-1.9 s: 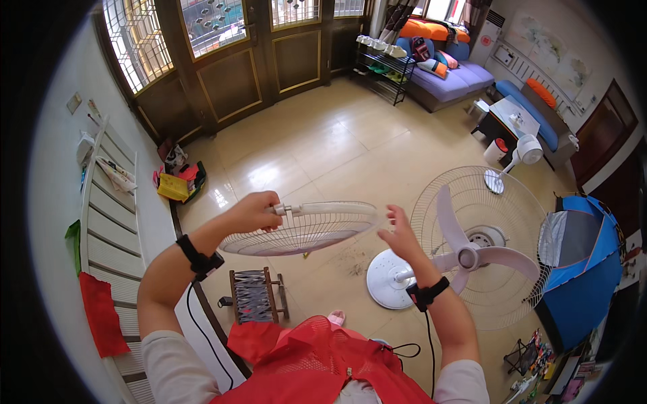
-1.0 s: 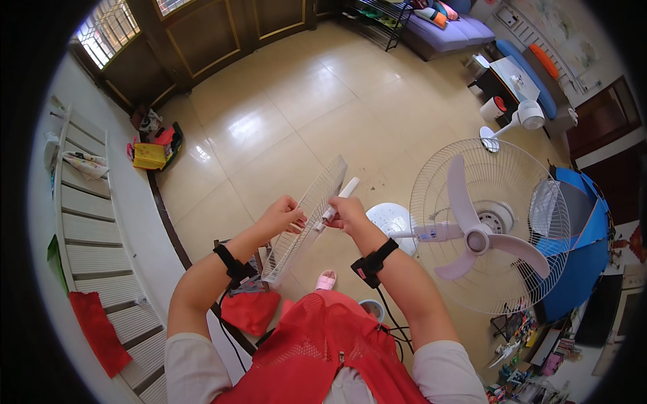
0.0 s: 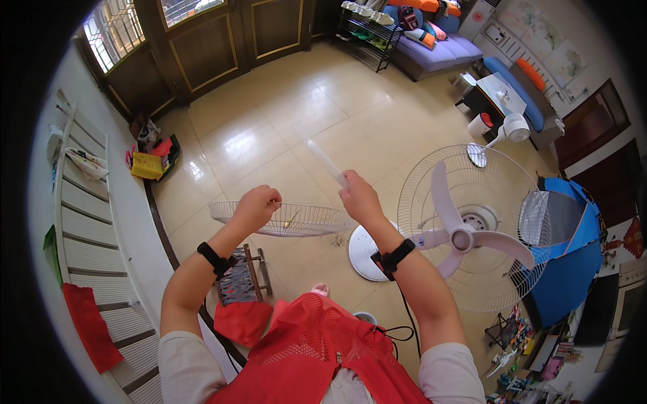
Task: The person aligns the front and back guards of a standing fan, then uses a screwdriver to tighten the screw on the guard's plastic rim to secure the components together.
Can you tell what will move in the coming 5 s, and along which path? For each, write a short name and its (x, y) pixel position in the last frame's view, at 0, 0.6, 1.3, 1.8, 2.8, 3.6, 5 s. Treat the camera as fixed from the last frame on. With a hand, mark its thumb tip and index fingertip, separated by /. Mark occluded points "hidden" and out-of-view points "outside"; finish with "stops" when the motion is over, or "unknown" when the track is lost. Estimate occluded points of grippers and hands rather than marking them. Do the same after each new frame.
front wire fan guard with purple cap: (288, 220) (315, 230) (309, 234) (274, 191) (205, 185) (215, 183) (383, 247)
white plastic guard rim: (332, 168) (312, 199) (302, 214) (275, 182) (188, 154) (202, 166) (432, 214)
yellow and green screwdriver: (289, 221) (289, 221) (289, 221) (289, 221) (289, 221) (294, 208) (463, 321)
left hand: (277, 203)/(275, 201) (306, 212)/(306, 210) (291, 221)/(289, 212) (263, 193)/(259, 182) (170, 202)/(165, 201) (185, 202)/(182, 203) (355, 179)/(364, 162)
right hand: (343, 191)/(346, 177) (341, 237)/(335, 214) (323, 227)/(315, 211) (304, 176)/(300, 158) (287, 232)/(288, 226) (290, 209)/(292, 210) (449, 312)/(454, 306)

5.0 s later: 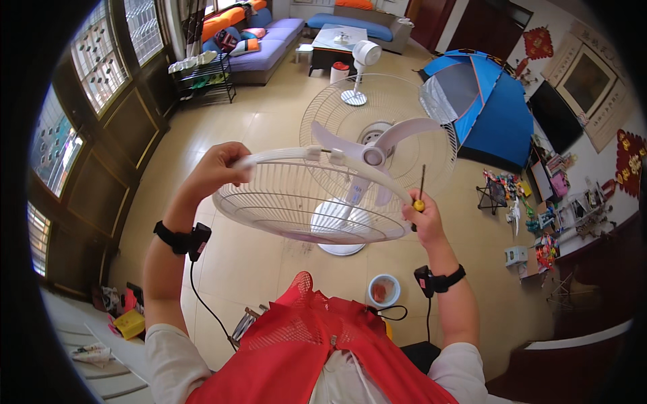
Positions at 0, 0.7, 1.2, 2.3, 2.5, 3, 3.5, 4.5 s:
front wire fan guard with purple cap: (308, 204) (358, 161) (368, 158) (377, 148) stops
white plastic guard rim: (318, 156) (373, 77) (373, 93) (375, 85) stops
yellow and green screwdriver: (419, 202) (482, 198) (465, 182) (470, 155) (469, 153) (466, 153) (466, 152) (460, 148)
left hand: (252, 178)/(250, 165) (265, 164)/(280, 166) (279, 165)/(288, 167) (293, 162)/(304, 159) (292, 163)/(303, 160) stops
right hand: (402, 206)/(402, 200) (472, 191)/(473, 190) (458, 173)/(459, 170) (462, 149)/(461, 147) (461, 145)/(461, 144) (459, 144)/(460, 142) (460, 143)/(460, 141) (445, 144)/(456, 138)

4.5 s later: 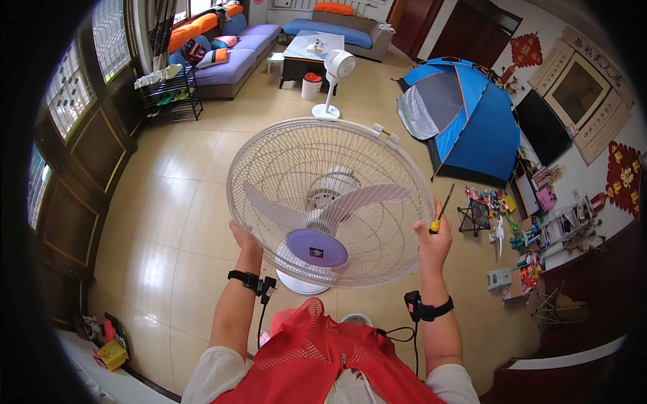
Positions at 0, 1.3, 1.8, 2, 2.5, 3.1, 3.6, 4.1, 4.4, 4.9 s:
white plastic guard rim: (334, 121) (327, 114) (331, 111) (331, 110) (335, 111) (330, 110) (326, 112) (331, 108) stops
left hand: (231, 219)/(245, 210) (261, 245)/(281, 242) (272, 253)/(292, 250) (269, 254)/(291, 248) (268, 256)/(293, 250) (266, 255)/(287, 243) unknown

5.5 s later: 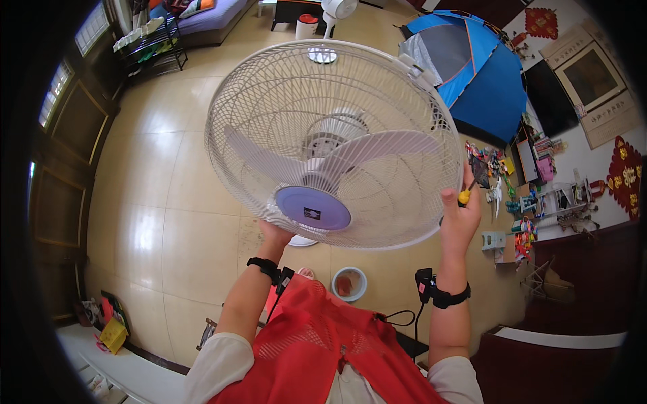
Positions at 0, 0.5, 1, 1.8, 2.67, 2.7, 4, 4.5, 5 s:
front wire fan guard with purple cap: (330, 154) (325, 151) (319, 152) (316, 153) (317, 153) (316, 153) (314, 152) (314, 149) (307, 151)
white plastic guard rim: (342, 44) (354, 47) (351, 52) (350, 57) (356, 55) (355, 55) (349, 50) (347, 46) (328, 47)
yellow and green screwdriver: (465, 196) (446, 232) (424, 240) (424, 236) (416, 236) (415, 237) (407, 238) stops
standing fan with blades and rear guard: (330, 151) (325, 151) (322, 152) (320, 153) (320, 153) (319, 152) (315, 152) (316, 150) (308, 152)
left hand: (263, 203)/(284, 190) (264, 204)/(281, 191) (264, 206)/(279, 195) (267, 204)/(278, 199) (263, 208)/(276, 199) (263, 208)/(275, 199) (260, 209)/(274, 200) (264, 211)/(278, 202) (262, 215)/(275, 206)
right hand: (447, 187)/(464, 166) (437, 228)/(441, 212) (407, 239)/(411, 229) (414, 234)/(414, 231) (404, 232)/(406, 226) (403, 231)/(405, 226) (394, 235)/(399, 224) stops

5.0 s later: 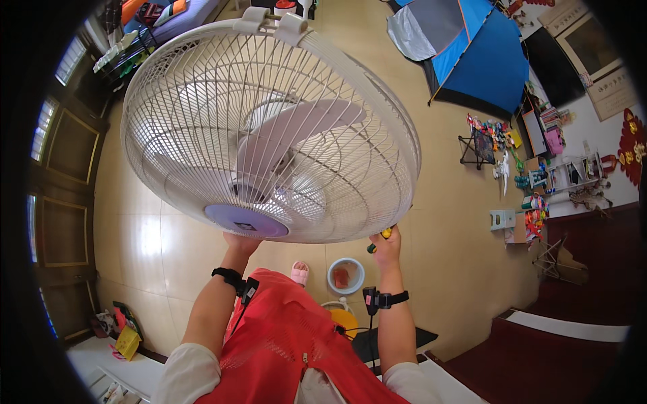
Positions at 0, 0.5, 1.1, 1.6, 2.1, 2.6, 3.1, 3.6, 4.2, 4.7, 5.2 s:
white plastic guard rim: (273, 28) (260, 30) (281, 45) (282, 43) (281, 44) (282, 44) (276, 45) (271, 47) (260, 41) (263, 44) (268, 54)
yellow and green screwdriver: (386, 233) (384, 233) (417, 223) (419, 222) (424, 218) (427, 217) (427, 215) (429, 210) (413, 207) (416, 206) (398, 228)
left hand: (230, 217)/(245, 206) (244, 217)/(246, 207) (229, 212)/(245, 202) (230, 212)/(247, 200) (231, 213)/(249, 200) (232, 212)/(251, 201) (230, 212)/(249, 202) (230, 212)/(248, 203) (226, 216)/(240, 205) (267, 228)/(250, 212) (263, 223)/(253, 210)
right hand: (368, 231)/(377, 215) (371, 231)/(376, 219) (399, 218)/(409, 197) (408, 205)/(409, 197) (415, 202)/(412, 198) (418, 207)/(411, 198) (417, 209)/(410, 198) (421, 212)/(409, 198) (416, 203)/(400, 190) (417, 202)/(401, 196) (391, 230)/(389, 209)

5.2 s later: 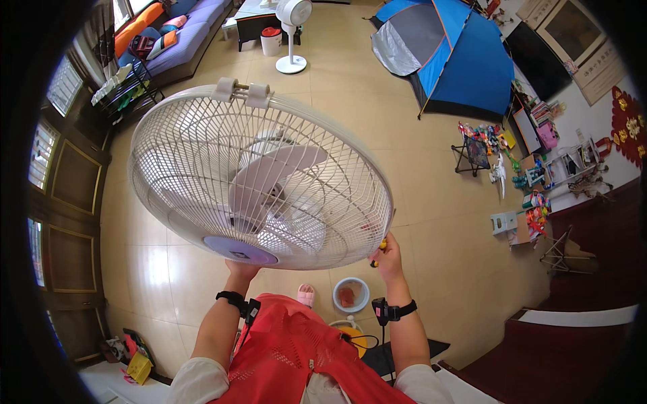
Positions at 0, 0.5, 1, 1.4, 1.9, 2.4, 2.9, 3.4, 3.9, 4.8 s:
front wire fan guard with purple cap: (256, 188) (255, 184) (258, 182) (261, 180) (271, 171) (278, 170) (280, 170) (279, 168) (280, 170) (275, 174)
white plastic guard rim: (248, 93) (248, 82) (256, 74) (266, 70) (379, 70) (432, 102) (435, 101) (431, 98) (428, 91) (314, 46)
yellow and green screwdriver: (383, 244) (357, 271) (357, 272) (355, 276) (319, 287) (305, 277) (304, 275) (304, 273) (302, 274) (325, 280)
standing fan with blades and rear guard: (260, 185) (260, 181) (262, 181) (266, 180) (274, 172) (280, 166) (281, 165) (281, 163) (280, 165) (275, 172)
left hand: (261, 250)/(251, 239) (248, 245)/(250, 239) (232, 241)/(245, 231) (233, 242)/(245, 231) (236, 240)/(249, 231) (234, 236)/(248, 224) (233, 236)/(247, 224) (234, 236)/(248, 224) (233, 236)/(246, 225) (229, 238)/(247, 226)
right hand: (375, 248)/(374, 228) (351, 263)/(347, 249) (350, 258)/(351, 253) (346, 262)/(347, 251) (320, 277)/(324, 267) (321, 267)/(311, 259) (318, 262)/(313, 255) (318, 260)/(314, 254) (318, 259)/(312, 254) (342, 265)/(334, 263)

